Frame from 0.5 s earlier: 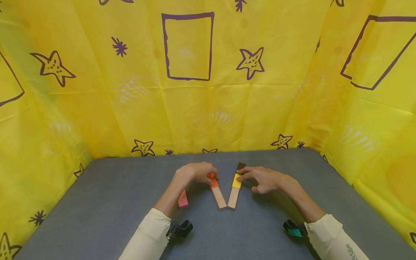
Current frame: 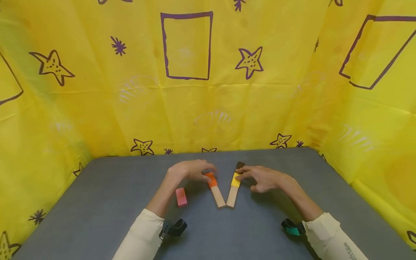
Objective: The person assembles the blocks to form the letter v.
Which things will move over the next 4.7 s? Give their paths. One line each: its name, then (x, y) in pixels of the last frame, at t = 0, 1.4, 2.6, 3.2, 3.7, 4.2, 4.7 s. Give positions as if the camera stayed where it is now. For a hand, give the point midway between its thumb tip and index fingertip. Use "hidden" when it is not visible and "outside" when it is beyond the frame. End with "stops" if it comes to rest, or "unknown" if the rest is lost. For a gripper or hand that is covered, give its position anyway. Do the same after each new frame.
pink block: (181, 196) (182, 195) (205, 165) stops
left hand: (210, 180) (186, 196) (206, 163) (206, 165) (207, 167) stops

